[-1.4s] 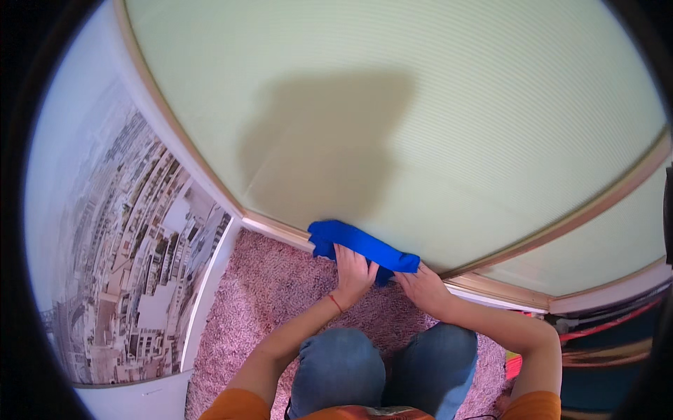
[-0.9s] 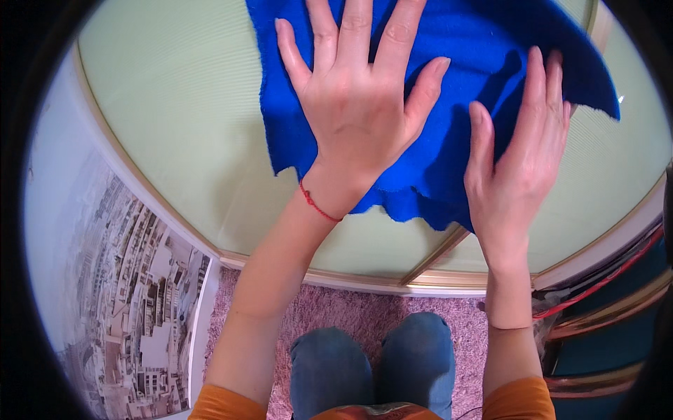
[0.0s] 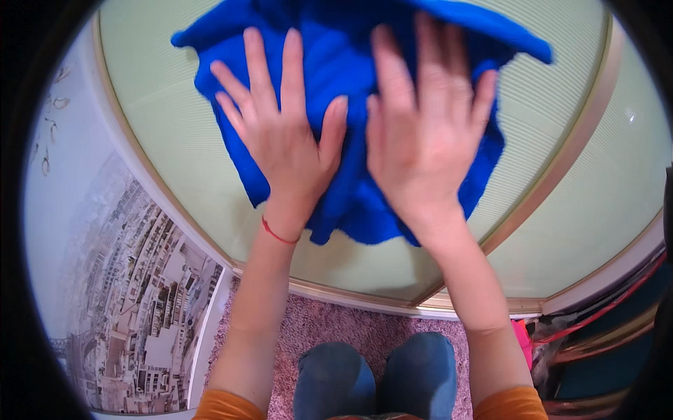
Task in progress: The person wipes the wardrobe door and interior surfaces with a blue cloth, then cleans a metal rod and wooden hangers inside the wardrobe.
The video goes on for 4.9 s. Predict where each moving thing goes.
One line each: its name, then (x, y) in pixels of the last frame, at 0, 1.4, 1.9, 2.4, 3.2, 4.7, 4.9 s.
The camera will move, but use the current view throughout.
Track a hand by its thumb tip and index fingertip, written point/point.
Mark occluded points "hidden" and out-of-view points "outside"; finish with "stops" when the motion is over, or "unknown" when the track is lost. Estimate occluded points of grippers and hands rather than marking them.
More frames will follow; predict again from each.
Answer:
blue cloth: (352, 110) outside hidden hidden hidden hidden hidden
left hand: (345, 102)/(295, 43) (477, 25)/(459, 8) unknown
right hand: (380, 104)/(384, 54) outside unknown

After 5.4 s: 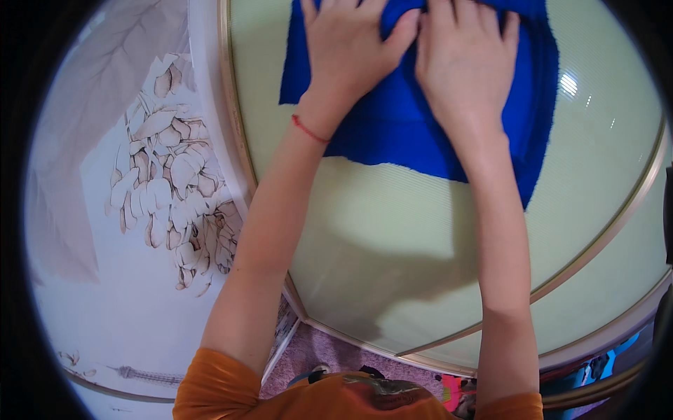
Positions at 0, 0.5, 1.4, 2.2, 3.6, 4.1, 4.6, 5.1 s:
blue cloth: (405, 105) (316, 217) (293, 191) (375, 181) (431, 304) (490, 291) (526, 256) (460, 326)
left hand: (415, 18)/outside (321, 215)/(313, 192) (301, 195)/(295, 176) (371, 194)/(362, 160) (417, 308)/(420, 301) (474, 295)/(486, 280) (524, 286)/(542, 269) (452, 323)/(460, 319)
right hand: (432, 18)/outside (330, 236)/(330, 223) (297, 209)/(302, 194) (383, 203)/(390, 180) (429, 311)/(437, 302) (488, 289)/(499, 279) (528, 285)/(550, 282) (483, 325)/(492, 321)

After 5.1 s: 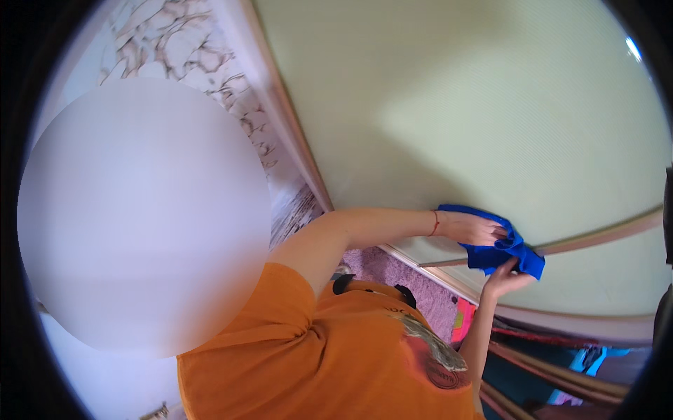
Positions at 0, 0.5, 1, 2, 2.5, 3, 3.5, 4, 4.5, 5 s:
blue cloth: (496, 247) (452, 121) (295, 58) (472, 124) (538, 224) (561, 242) (587, 271) (582, 229) (580, 218) (594, 241)
pale green sliding wardrobe door: (463, 115) (463, 115) (463, 115) (463, 115) (463, 115) (475, 99) (502, 138) (558, 166) (597, 270) (608, 290)
left hand: (489, 241)/(498, 238) (450, 102)/(470, 74) (279, 28)/(261, 5) (456, 132)/(449, 103) (443, 126)/(462, 100) (311, 48)/(271, 24) (358, 77)/(351, 55) (487, 146)/(466, 91) (554, 216)/(567, 174) (576, 242)/(592, 211)
right hand: (519, 254)/(530, 253) (500, 123)/(507, 103) (298, 35)/(284, 15) (501, 148)/(518, 133) (571, 210)/(590, 212) (585, 220)/(612, 229) (601, 247)/(626, 261) (581, 205)/(615, 221) (582, 192)/(612, 212) (598, 218)/(622, 247)

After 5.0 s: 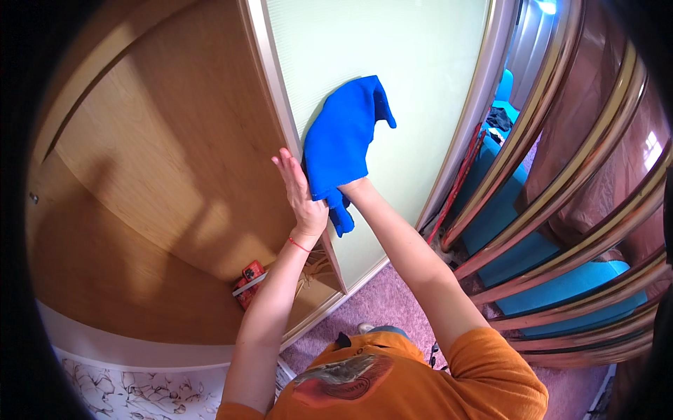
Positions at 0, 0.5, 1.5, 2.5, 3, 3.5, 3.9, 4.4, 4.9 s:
blue cloth: (342, 142) (352, 135) (299, 101) (320, 144) (327, 221) (329, 225) (329, 223) (304, 127) (295, 92)
pale green sliding wardrobe door: (394, 136) (402, 71) (395, 21) stops
left hand: (326, 174)/(292, 156) (310, 179)/(292, 152) (298, 115)/(261, 87) (303, 163)/(271, 137) (324, 228)/(313, 213) (327, 232)/(324, 220) (320, 229)/(317, 218) (287, 149)/(273, 139) (276, 108)/(258, 94)
right hand: (320, 132)/(363, 104) (314, 140)/(335, 99) (293, 97)/(298, 54) (309, 158)/(303, 142) (330, 231)/(327, 221) (328, 230)/(328, 221) (327, 230)/(326, 223) (303, 136)/(294, 120) (295, 102)/(289, 71)

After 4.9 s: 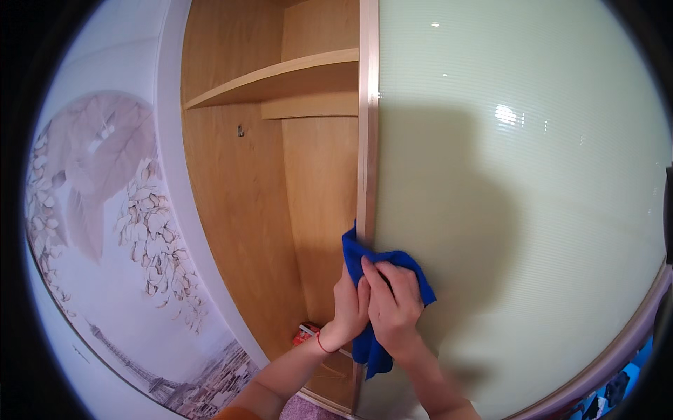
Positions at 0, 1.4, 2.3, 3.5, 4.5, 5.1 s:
blue cloth: (381, 273) (378, 352) (367, 379) (368, 382) (371, 367) (360, 370)
left hand: (365, 271)/(364, 251) (375, 352)/(369, 327) (367, 381)/(364, 359) (362, 378)/(364, 358) (365, 365)/(370, 347) (352, 360)/(360, 358)
right hand: (369, 279)/(372, 258) (374, 358)/(368, 354) (369, 394)/(363, 381) (366, 396)/(363, 381) (363, 380)/(365, 365) (355, 380)/(356, 369)

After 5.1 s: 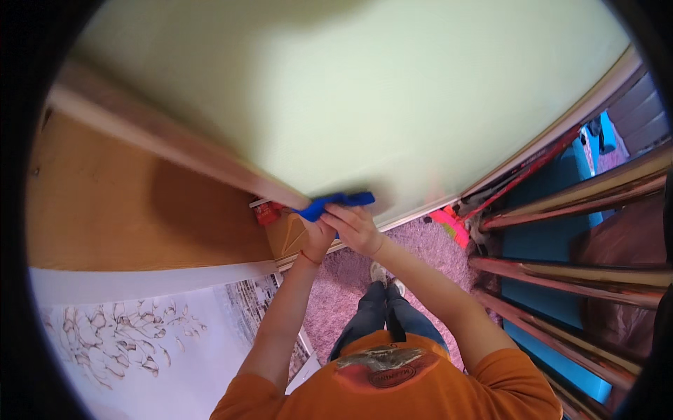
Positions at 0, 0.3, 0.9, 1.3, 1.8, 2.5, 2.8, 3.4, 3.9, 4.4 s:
blue cloth: (331, 204) (355, 229) (342, 231) (358, 234) (362, 233) (366, 236) (363, 231) (308, 192) (289, 169) (257, 160)
left hand: (313, 199)/(319, 188) (343, 230)/(340, 232) (315, 230)/(322, 225) (353, 230)/(355, 231) (347, 229)/(346, 231) (350, 236)/(354, 231) (345, 236)/(348, 224) (306, 228)/(291, 185) (288, 180)/(255, 141) (253, 155)/(239, 123)
right hand: (337, 222)/(326, 212) (351, 248)/(352, 228) (332, 246)/(338, 225) (348, 246)/(357, 229) (339, 238)/(354, 227) (351, 239)/(358, 228) (346, 236)/(352, 224) (311, 197)/(320, 187) (285, 171)/(286, 155) (232, 135)/(230, 123)

